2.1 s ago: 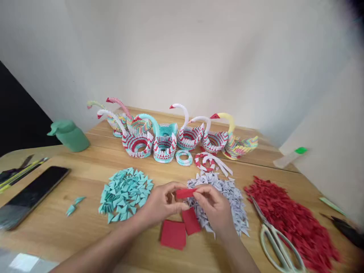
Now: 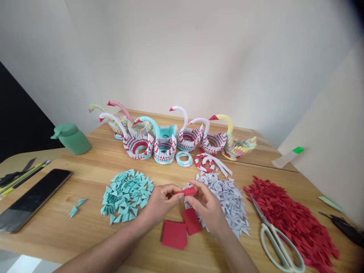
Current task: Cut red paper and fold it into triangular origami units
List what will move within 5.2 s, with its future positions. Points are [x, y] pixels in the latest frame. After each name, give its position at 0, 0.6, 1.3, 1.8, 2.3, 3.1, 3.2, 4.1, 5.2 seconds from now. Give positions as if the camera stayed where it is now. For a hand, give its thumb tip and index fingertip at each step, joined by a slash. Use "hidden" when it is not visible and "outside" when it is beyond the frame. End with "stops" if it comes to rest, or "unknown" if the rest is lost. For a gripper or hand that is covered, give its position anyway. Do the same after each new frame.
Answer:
left hand: [186, 194]/[184, 199] [190, 196]/[185, 203] [188, 193]/[183, 198] [180, 185]/[177, 192] [182, 187]/[178, 196] [180, 194]/[181, 203] [181, 193]/[181, 203] [186, 198]/[186, 198] [184, 200]/[184, 196]
right hand: [188, 195]/[188, 182] [190, 194]/[189, 184] [189, 194]/[187, 186] [189, 194]/[187, 186] [192, 197]/[184, 199] [189, 192]/[187, 195] [188, 191]/[187, 195] [189, 192]/[185, 192] [188, 193]/[187, 198]

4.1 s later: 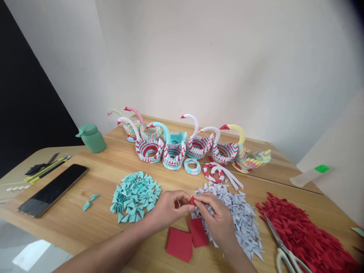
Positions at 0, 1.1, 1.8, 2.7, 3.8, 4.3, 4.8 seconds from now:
small red paper piece: [192, 201] [192, 204] [195, 207] [193, 205] [195, 208] [196, 208] [194, 205]
left hand: [194, 206]/[193, 207] [191, 208]/[192, 204] [193, 207]/[192, 207] [190, 208]/[190, 208] [193, 211]/[191, 215] stops
right hand: [197, 200]/[192, 200] [196, 201]/[194, 206] [197, 200]/[196, 207] [197, 203]/[195, 208] [198, 202]/[197, 210] [200, 202]/[198, 209] [198, 203]/[196, 207]

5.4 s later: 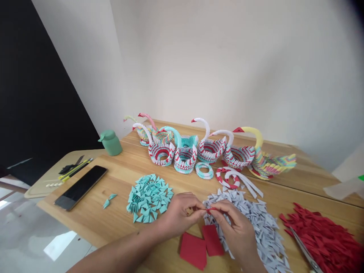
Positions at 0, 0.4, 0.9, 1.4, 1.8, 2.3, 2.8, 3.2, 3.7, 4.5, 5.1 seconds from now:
small red paper piece: [207, 210] [209, 215] [209, 216] [206, 203] [202, 200] [200, 199] [202, 203] [204, 204] [200, 201] [203, 209] [198, 210]
left hand: [206, 212]/[206, 216] [204, 216]/[205, 222] [211, 213]/[205, 215] [204, 205]/[202, 199] [204, 201]/[202, 198] [203, 201]/[199, 210] [203, 206]/[203, 215] [205, 209]/[203, 217] [208, 208]/[201, 213] [205, 207]/[201, 212] [202, 204]/[199, 210]
right hand: [212, 209]/[210, 211] [215, 209]/[211, 216] [213, 210]/[209, 217] [214, 209]/[207, 202] [214, 211]/[203, 209] [212, 210]/[201, 207] [211, 205]/[208, 209] [210, 204]/[211, 210] [210, 209]/[208, 201] [208, 207]/[207, 208] [212, 211]/[202, 210]

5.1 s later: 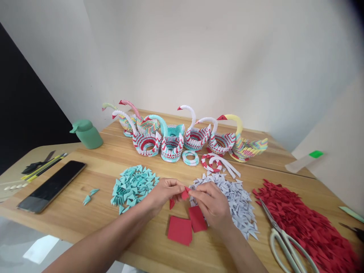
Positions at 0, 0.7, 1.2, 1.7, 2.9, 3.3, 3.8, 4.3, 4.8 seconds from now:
small red paper piece: [185, 193] [187, 193] [187, 197] [194, 197] [190, 186] [194, 192] [191, 187] [188, 193] [189, 194]
left hand: [188, 187]/[185, 194] [189, 187]/[184, 192] [191, 190]/[187, 197] [194, 199]/[188, 203] [191, 189]/[185, 195] [196, 200]/[189, 206] [192, 189]/[187, 195] [191, 188]/[186, 193] [194, 191]/[187, 196]
right hand: [197, 193]/[188, 193] [196, 187]/[189, 188] [192, 191]/[192, 201] [194, 188]/[195, 199] [191, 191]/[192, 194] [192, 191]/[196, 200] [196, 188]/[192, 191] [197, 192]/[189, 189] [194, 189]/[195, 199]

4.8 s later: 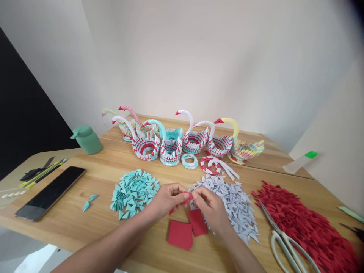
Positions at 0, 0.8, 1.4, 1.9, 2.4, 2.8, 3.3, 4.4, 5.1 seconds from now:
left hand: [193, 194]/[186, 199] [190, 191]/[185, 197] [191, 191]/[185, 197] [188, 189]/[184, 197] [192, 195]/[186, 201] [188, 195]/[188, 201] [191, 195]/[187, 199] [193, 200]/[193, 205] [195, 200]/[187, 207]
right hand: [193, 192]/[195, 202] [193, 192]/[190, 198] [190, 194]/[189, 197] [195, 193]/[191, 193] [194, 199]/[186, 201] [194, 192]/[191, 199] [191, 195]/[189, 194] [193, 193]/[194, 201] [193, 194]/[193, 203]

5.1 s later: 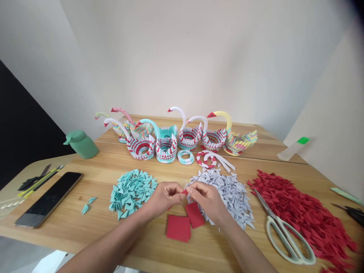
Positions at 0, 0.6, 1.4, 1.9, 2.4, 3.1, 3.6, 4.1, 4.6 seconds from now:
left hand: [189, 194]/[182, 201] [185, 194]/[185, 198] [186, 191]/[183, 195] [185, 188]/[181, 194] [187, 193]/[184, 195] [190, 199]/[181, 203] [187, 191]/[181, 197] [188, 190]/[182, 196] [188, 191]/[184, 193]

